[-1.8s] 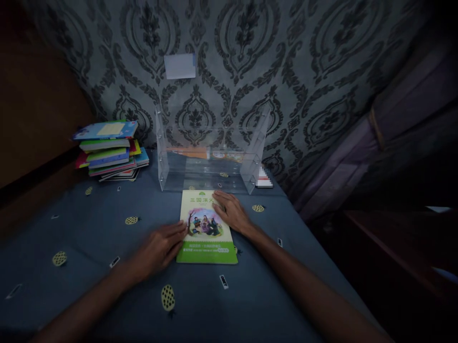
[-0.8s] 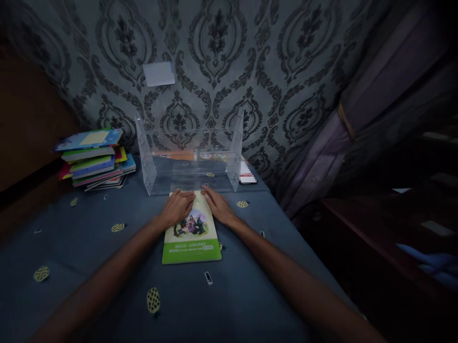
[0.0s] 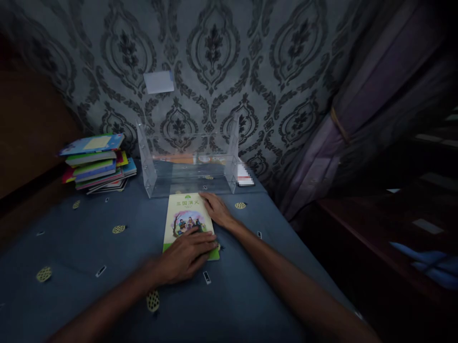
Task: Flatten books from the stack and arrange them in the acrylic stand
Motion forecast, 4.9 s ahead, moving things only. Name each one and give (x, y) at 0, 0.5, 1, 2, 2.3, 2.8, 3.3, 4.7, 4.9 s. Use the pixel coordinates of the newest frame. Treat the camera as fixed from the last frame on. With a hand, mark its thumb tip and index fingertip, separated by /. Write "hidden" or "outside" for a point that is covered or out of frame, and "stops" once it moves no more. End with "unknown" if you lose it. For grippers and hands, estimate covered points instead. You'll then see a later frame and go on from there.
green and cream illustrated book: (190, 224) (190, 224) (192, 229) (193, 234) (199, 233) stops
left hand: (207, 253)/(220, 245) (185, 220)/(185, 207) (186, 218)/(186, 204) (201, 219)/(197, 205) (197, 216)/(192, 209) (193, 211)/(191, 200) (198, 212)/(200, 200) (211, 210)/(222, 204) (212, 211)/(222, 204)
right hand: (205, 202)/(197, 194) (205, 204)/(197, 197) (206, 205)/(200, 200) (220, 207)/(215, 200) (218, 200)/(212, 196) (213, 217)/(213, 204) (212, 216)/(211, 203) (216, 224)/(211, 210) (216, 225)/(211, 211)

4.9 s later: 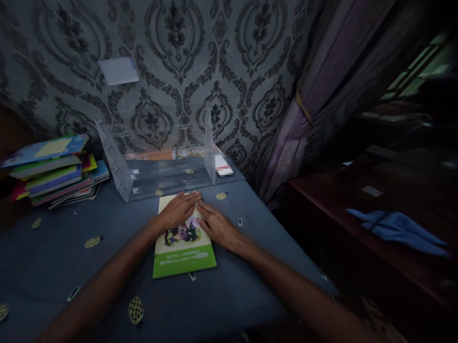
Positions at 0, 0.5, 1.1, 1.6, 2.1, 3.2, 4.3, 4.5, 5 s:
left hand: (193, 206)/(202, 198) (195, 214)/(204, 205) (197, 227)/(205, 217) (199, 242)/(208, 230) (201, 259)/(211, 243) (181, 302)/(186, 269) (161, 304)/(167, 277) (160, 299)/(168, 277) (155, 292)/(166, 274)
right hand: (198, 220)/(192, 207) (199, 228)/(194, 213) (202, 244)/(195, 226) (206, 263)/(198, 242) (211, 279)/(199, 256) (221, 291)/(203, 272) (158, 269)/(145, 252) (158, 240)/(148, 228) (165, 210)/(162, 200)

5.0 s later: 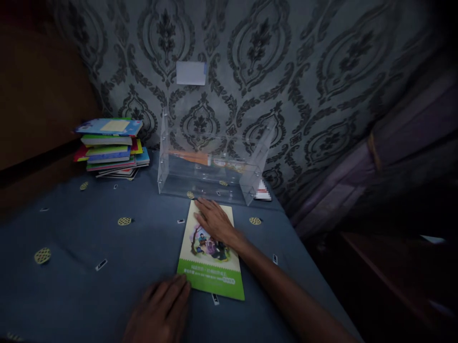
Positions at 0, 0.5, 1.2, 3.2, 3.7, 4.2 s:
green and cream illustrated book: (211, 244) (211, 244) (213, 243) (277, 71) (255, 102) (257, 101)
left hand: (180, 303)/(190, 286) (188, 253)/(193, 235) (208, 232)/(206, 226) (256, 67)/(264, 52) unknown
right hand: (196, 215)/(193, 203) (215, 233)/(220, 215) (220, 253)/(224, 229) (290, 82)/(285, 74) (273, 106)/(266, 106) (277, 103)/(268, 109)

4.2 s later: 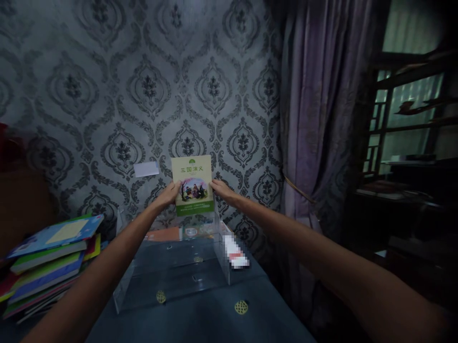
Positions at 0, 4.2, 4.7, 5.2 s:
blue book with pale yellow panel: (63, 233) (45, 270) (39, 327) outside
left hand: (183, 180)/(184, 184) (21, 310)/(44, 271) outside/(33, 330) unknown

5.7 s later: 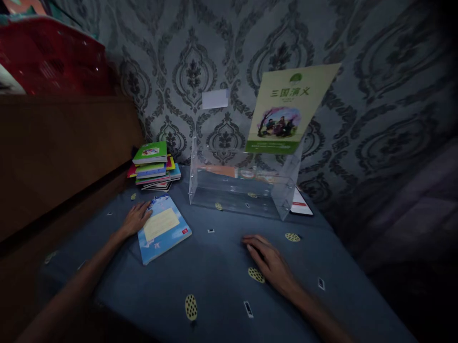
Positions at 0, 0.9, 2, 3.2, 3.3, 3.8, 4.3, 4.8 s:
blue book with pale yellow panel: (162, 227) (207, 262) (237, 265) (231, 253) stops
left hand: (149, 210)/(150, 202) (199, 230)/(200, 217) (268, 259)/(275, 234) (213, 230)/(212, 216) (214, 229)/(212, 215) (213, 229)/(214, 216) (215, 227)/(220, 216) (227, 226)/(232, 218)

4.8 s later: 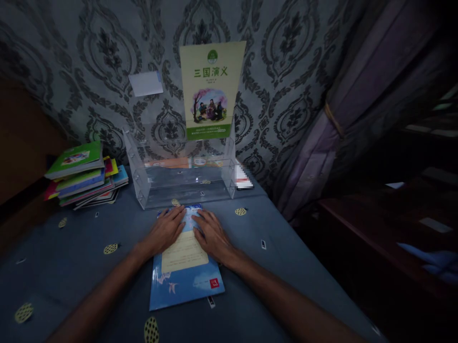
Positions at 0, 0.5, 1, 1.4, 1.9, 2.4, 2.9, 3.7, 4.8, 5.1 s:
left hand: (183, 222)/(188, 211) (190, 220)/(198, 209) (192, 219)/(199, 208) (198, 218)/(202, 207) (198, 219)/(204, 208) (198, 221)/(206, 213) (199, 224)/(207, 216) (201, 230)/(210, 222) (201, 231)/(209, 225) (201, 231)/(208, 225)
right hand: (196, 229)/(190, 217) (200, 222)/(192, 211) (208, 213)/(197, 207) (208, 212)/(198, 203) (211, 213)/(200, 205) (211, 214)/(200, 205) (211, 215)/(198, 206) (209, 215)/(197, 207) (211, 220)/(195, 209) (210, 219)/(194, 207)

